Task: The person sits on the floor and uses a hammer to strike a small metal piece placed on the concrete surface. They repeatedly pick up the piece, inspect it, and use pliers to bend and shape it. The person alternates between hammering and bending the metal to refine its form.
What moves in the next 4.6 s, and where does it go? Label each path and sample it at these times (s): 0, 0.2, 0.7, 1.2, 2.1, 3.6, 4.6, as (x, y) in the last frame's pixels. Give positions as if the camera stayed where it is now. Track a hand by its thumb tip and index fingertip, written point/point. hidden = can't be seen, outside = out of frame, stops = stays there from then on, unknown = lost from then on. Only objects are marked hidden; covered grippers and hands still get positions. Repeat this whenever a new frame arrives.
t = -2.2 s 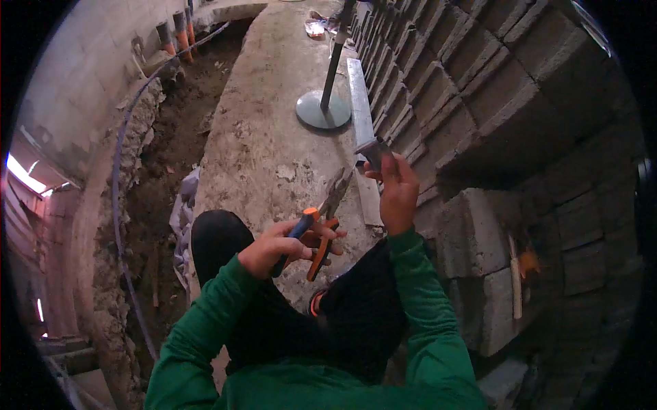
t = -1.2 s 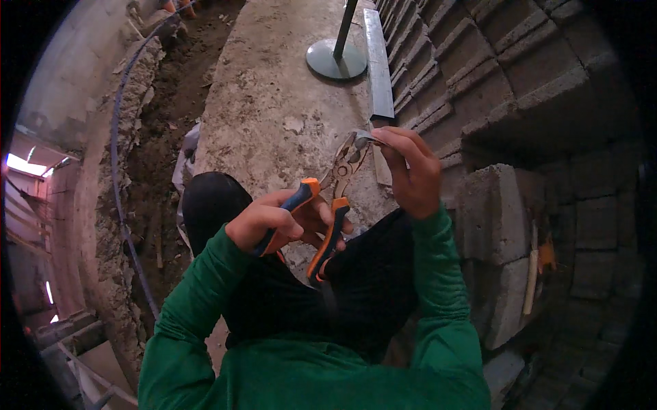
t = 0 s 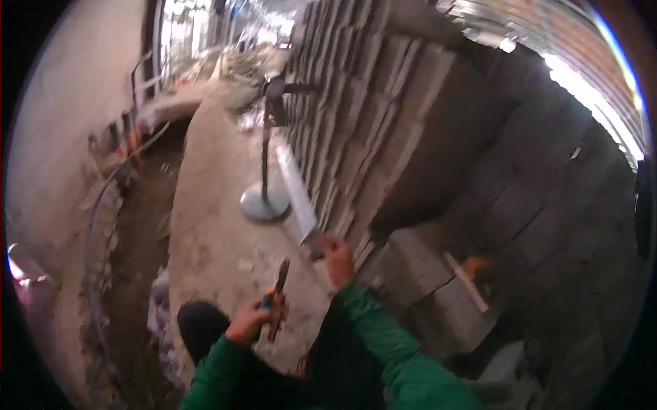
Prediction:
orange and blue pliers: (276, 297) (266, 284) (326, 284) (446, 266) (435, 270) stops
small bent sheet metal piece: (314, 243) (319, 235) (330, 230) (331, 233) (309, 249) (535, 13) (290, 312)
red-handled claw hammer: hidden hidden hidden hidden hidden outside (128, 321)
left hand: (271, 320)/(279, 308) (274, 303)/(273, 299) (329, 309)/(319, 291) (439, 282)/(441, 262) (386, 25)/(374, 25) outside (141, 320)/(141, 315)
right hand: (317, 241)/(314, 242) (321, 236)/(322, 232) (330, 235)/(329, 232) (326, 229)/(323, 227) (307, 249)/(302, 249) (528, 8)/(497, 1) (288, 315)/(291, 313)

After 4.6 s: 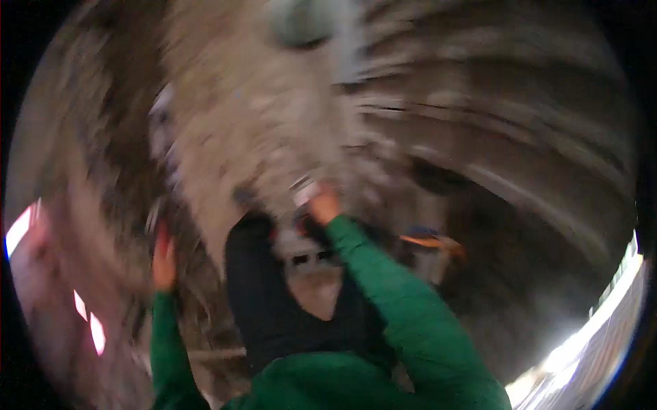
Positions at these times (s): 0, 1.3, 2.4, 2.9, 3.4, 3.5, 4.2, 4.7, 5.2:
small bent sheet metal piece: (305, 191) (246, 130) stops
red-handled claw hammer: (162, 240) (226, 142) (224, 149) (227, 151) (226, 154) (231, 153) (231, 143) (230, 149) (233, 154)
left hand: (173, 234)/(167, 221) (229, 146)/(223, 147) (230, 149)/(226, 152) (233, 155)/(226, 158) (233, 156)/(226, 158) (235, 157)/(227, 158) (234, 146)/(227, 147) (234, 151)/(228, 152) (235, 159)/(227, 158)
right hand: (303, 197)/(306, 190) (256, 141)/(250, 129) (260, 142)/(251, 129) stops

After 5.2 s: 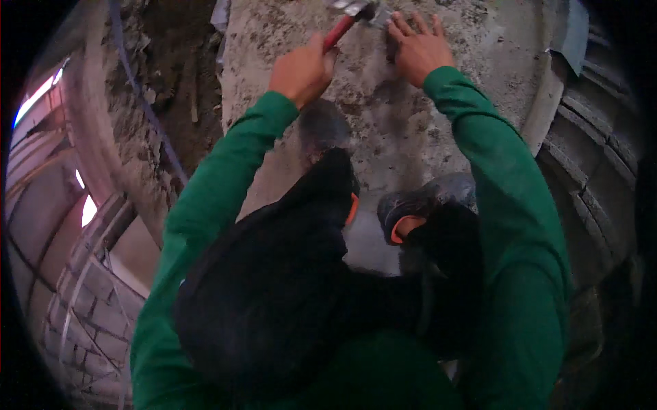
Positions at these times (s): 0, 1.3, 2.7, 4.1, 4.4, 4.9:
small bent sheet metal piece: (382, 17) (420, 1) hidden (600, 72) (445, 13) (421, 14)
red-handled claw hammer: (332, 39) hidden hidden (291, 69) (291, 69) (294, 51)
left hand: (333, 50)/(316, 42) (382, 3)/outside unknown
right hand: (401, 46)/(392, 18) (443, 15)/(452, 9) unknown

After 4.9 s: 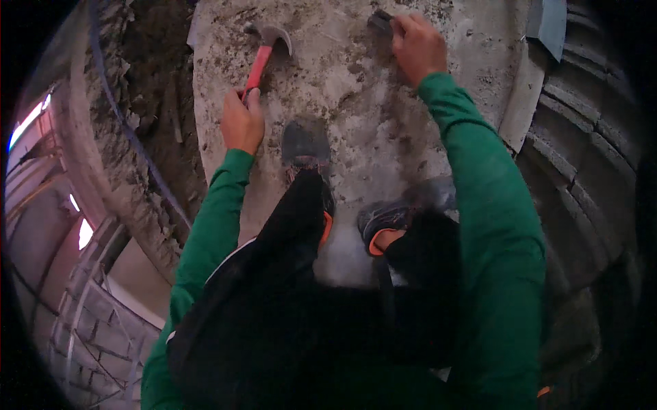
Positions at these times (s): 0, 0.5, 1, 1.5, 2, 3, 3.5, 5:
small bent sheet metal piece: (383, 23) hidden hidden hidden (376, 32) (380, 45) (375, 43) (385, 44)
red-handled claw hammer: (254, 79) (319, 49) (334, 53) (330, 55) (312, 68) (296, 77) (293, 73) (305, 80)
left hand: (257, 91)/(247, 95) (318, 55)/(304, 55) (330, 60)/(314, 58) (332, 63)/(315, 61) (321, 76)/(305, 75) (315, 83)/(304, 79) (312, 83)/(302, 75) (321, 92)/(313, 86)
right hand: (393, 24)/(395, 21) (401, 29)/(400, 23) (395, 33)/(397, 28) (391, 34)/(397, 31) (384, 38)/(387, 27) (391, 47)/(388, 37) (391, 45)/(385, 39) (387, 43)/(393, 37)

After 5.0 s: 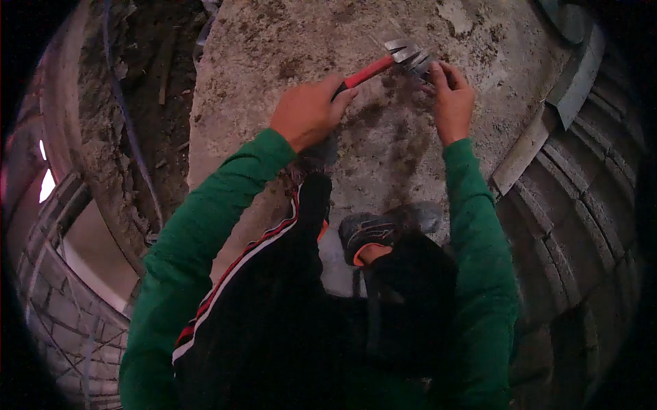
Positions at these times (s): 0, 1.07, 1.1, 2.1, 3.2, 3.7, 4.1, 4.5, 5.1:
small bent sheet metal piece: (423, 65) (409, 51) (407, 52) (406, 49) (422, 45) (417, 42) (537, 59) hidden hidden
red-handled claw hammer: (352, 81) (339, 68) (338, 69) (337, 73) (357, 71) (355, 65) (282, 94) hidden hidden
left hand: (351, 95)/(341, 84) (344, 84)/(332, 75) (343, 84)/(331, 75) (340, 90)/(327, 80) (355, 81)/(345, 78) (350, 74)/(339, 75) (284, 106)/(272, 90) unknown
right hand: (428, 65)/(432, 60) (417, 59)/(419, 55) (416, 59)/(419, 55) (414, 56)/(416, 51) (425, 47)/(425, 44) (424, 45)/(427, 43) (572, 106)/(585, 101) unknown

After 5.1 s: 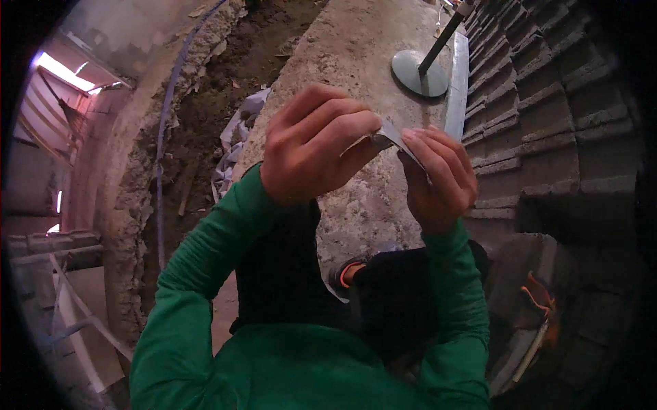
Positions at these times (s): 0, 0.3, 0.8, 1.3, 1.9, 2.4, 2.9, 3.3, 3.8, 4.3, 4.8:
small bent sheet metal piece: (398, 143) (416, 132) (407, 149) (398, 156) (406, 141) (397, 161) (410, 165) (404, 156) (397, 167) (397, 174) (398, 173)
left hand: (378, 141)/(381, 118) (379, 141)/(380, 96) (380, 161)/(380, 104) (381, 156)/(386, 109) (392, 153)/(380, 142) (381, 163)/(378, 154) (398, 180)/(395, 137) (400, 176)/(381, 166) (387, 173)/(381, 166) (385, 167)/(382, 145) (382, 169)/(380, 149)
right hand: (404, 147)/(412, 133) (413, 145)/(419, 134) (420, 149)/(412, 152) (412, 154)/(405, 158) (420, 147)/(407, 139) (408, 154)/(404, 146) (428, 151)/(407, 141) (409, 160)/(404, 141) (402, 175)/(407, 146) (401, 175)/(398, 164) (404, 168)/(394, 157)

